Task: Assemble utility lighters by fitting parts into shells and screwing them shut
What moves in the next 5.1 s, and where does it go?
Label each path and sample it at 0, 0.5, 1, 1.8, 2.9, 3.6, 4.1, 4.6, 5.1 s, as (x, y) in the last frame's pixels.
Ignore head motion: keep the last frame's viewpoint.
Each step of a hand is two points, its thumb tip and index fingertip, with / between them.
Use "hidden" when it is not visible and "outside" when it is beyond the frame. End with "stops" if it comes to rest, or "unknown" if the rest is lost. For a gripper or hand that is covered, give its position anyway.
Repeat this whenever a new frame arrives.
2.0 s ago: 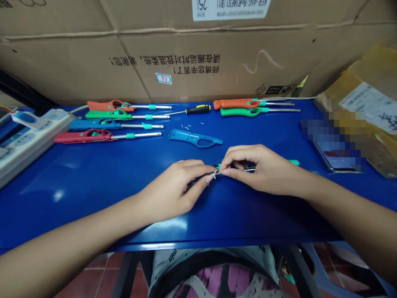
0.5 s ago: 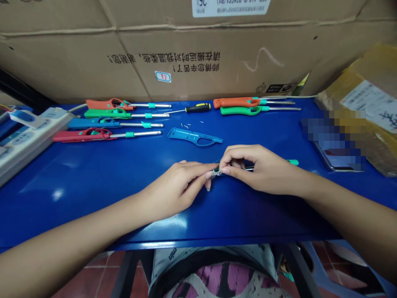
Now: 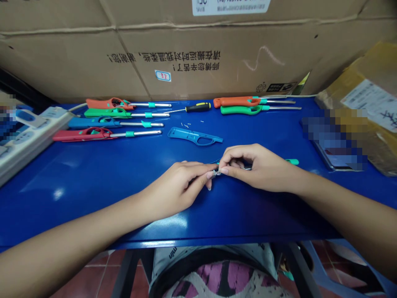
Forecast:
left hand: (215, 175)/(215, 189) (216, 176)/(217, 191) (216, 176)/(217, 189) (215, 178)/(225, 164) (217, 180)/(214, 160) (204, 179)/(214, 163) (210, 180)/(218, 164) (208, 172)/(216, 164) (204, 172)/(215, 161)
right hand: (221, 169)/(222, 175) (220, 172)/(223, 177) (221, 172)/(222, 176) (222, 166)/(225, 172) (218, 176)/(215, 169) (219, 174)/(215, 170) (218, 180)/(213, 173) (217, 176)/(212, 169) (220, 168)/(216, 161)

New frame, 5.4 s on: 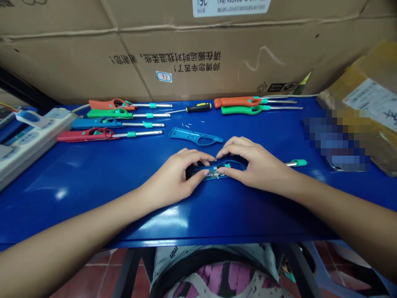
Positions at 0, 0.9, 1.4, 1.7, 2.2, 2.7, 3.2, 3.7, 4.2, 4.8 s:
blue utility lighter body with metal nozzle: (236, 169) (236, 166) (233, 165) (233, 165) (233, 165) (233, 164) (234, 163) (234, 160) (236, 162) (238, 163)
left hand: (207, 171)/(217, 161) (202, 165)/(211, 157) (206, 171)/(224, 171) (207, 174)/(227, 171) (207, 174)/(223, 171) (211, 179)/(224, 172) (211, 177)/(224, 170) (208, 174)/(223, 168) (205, 170)/(220, 167) (203, 163)/(215, 150)
right hand: (221, 167)/(217, 161) (242, 170)/(244, 165) (237, 169)/(239, 168) (235, 168)/(234, 169) (232, 167)/(231, 169) (231, 167)/(231, 171) (231, 166)/(232, 171) (232, 165)/(228, 168) (242, 163)/(232, 163) (236, 150)/(230, 148)

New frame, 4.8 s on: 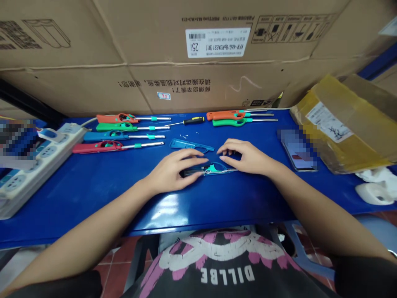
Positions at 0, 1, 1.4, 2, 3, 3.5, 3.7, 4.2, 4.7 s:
blue utility lighter body with metal nozzle: (223, 170) (221, 168) (221, 168) (220, 168) (220, 171) (221, 171) (219, 166) (217, 163) (217, 160)
blue lighter shell half: (192, 146) (201, 150) (204, 162) (207, 170) (207, 172) (208, 172) (207, 168) (206, 166) (206, 163)
left hand: (198, 170)/(207, 159) (195, 161)/(196, 149) (199, 171)/(204, 158) (197, 176)/(201, 168) (194, 179)/(199, 171) (197, 179)/(200, 170) (198, 175)/(201, 165) (201, 172)/(205, 166) (199, 170)/(204, 162)
right hand: (223, 159)/(218, 157) (220, 150)/(217, 138) (219, 166)/(212, 151) (215, 175)/(211, 165) (214, 179)/(210, 168) (214, 178)/(211, 167) (215, 172)/(209, 164) (211, 168)/(210, 163) (215, 163)/(214, 158)

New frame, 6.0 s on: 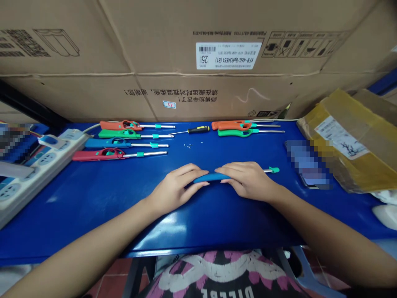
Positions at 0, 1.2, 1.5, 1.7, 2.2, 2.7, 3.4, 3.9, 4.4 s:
blue utility lighter body with metal nozzle: (225, 175) (231, 166) (231, 166) (232, 165) (229, 173) (223, 179) (232, 178) (229, 182) (230, 184)
blue lighter shell half: (211, 177) (215, 168) (216, 167) (216, 166) (215, 174) (212, 180) (216, 179) (213, 182) (217, 184)
small silver screw: hidden hidden hidden hidden hidden hidden hidden (198, 149) (192, 163)
left hand: (206, 185)/(211, 174) (202, 173)/(202, 165) (202, 172)/(202, 164) (196, 161)/(202, 159) (204, 173)/(205, 172) (208, 178)/(210, 178) (194, 142)/(193, 136) (202, 150)/(198, 153) (196, 160)/(196, 165)
right hand: (222, 179)/(215, 174) (240, 163)/(234, 161) (240, 166)/(230, 161) (237, 170)/(228, 161) (228, 168)/(232, 173) (215, 176)/(220, 179) (215, 174)/(213, 174) (212, 176)/(210, 177) (195, 133)/(193, 127)

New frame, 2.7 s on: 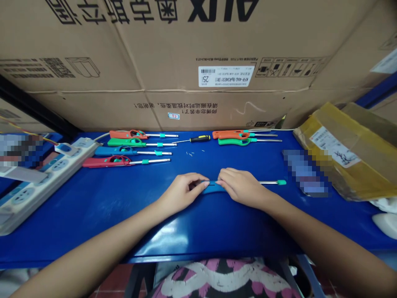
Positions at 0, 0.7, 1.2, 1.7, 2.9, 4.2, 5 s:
blue utility lighter body with metal nozzle: (223, 186) (232, 185) (229, 189) stops
black and yellow screwdriver: (195, 140) (195, 140) (195, 140) (193, 140) (243, 159) (238, 167) (236, 168)
small silver screw: hidden hidden (199, 157) (194, 170) (206, 180) stops
left hand: (209, 185)/(211, 185) (196, 151)/(195, 145) (203, 157)/(199, 161) (197, 167)/(198, 172) (204, 180)/(204, 183) (204, 186)/(206, 185) (203, 184)/(205, 184)
right hand: (216, 183)/(221, 186) (216, 181)/(214, 181) (213, 183)/(211, 184) (197, 142)/(195, 136) (256, 142)/(247, 154) (251, 160)/(243, 164) (246, 164)/(243, 167)

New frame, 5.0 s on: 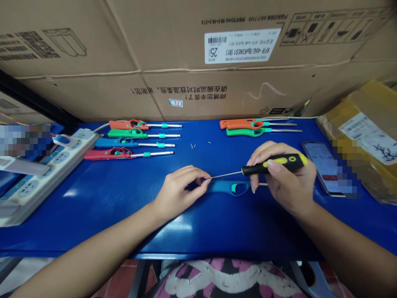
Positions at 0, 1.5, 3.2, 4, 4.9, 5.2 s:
blue lighter shell half: (226, 186) (226, 187) (232, 193) stops
black and yellow screwdriver: (256, 169) (257, 167) hidden (244, 199) stops
left hand: (210, 182)/(212, 182) (213, 185)/(214, 172) (228, 208)/(222, 192) (228, 207)/(221, 193) (224, 202)/(222, 192) (224, 203)/(222, 192)

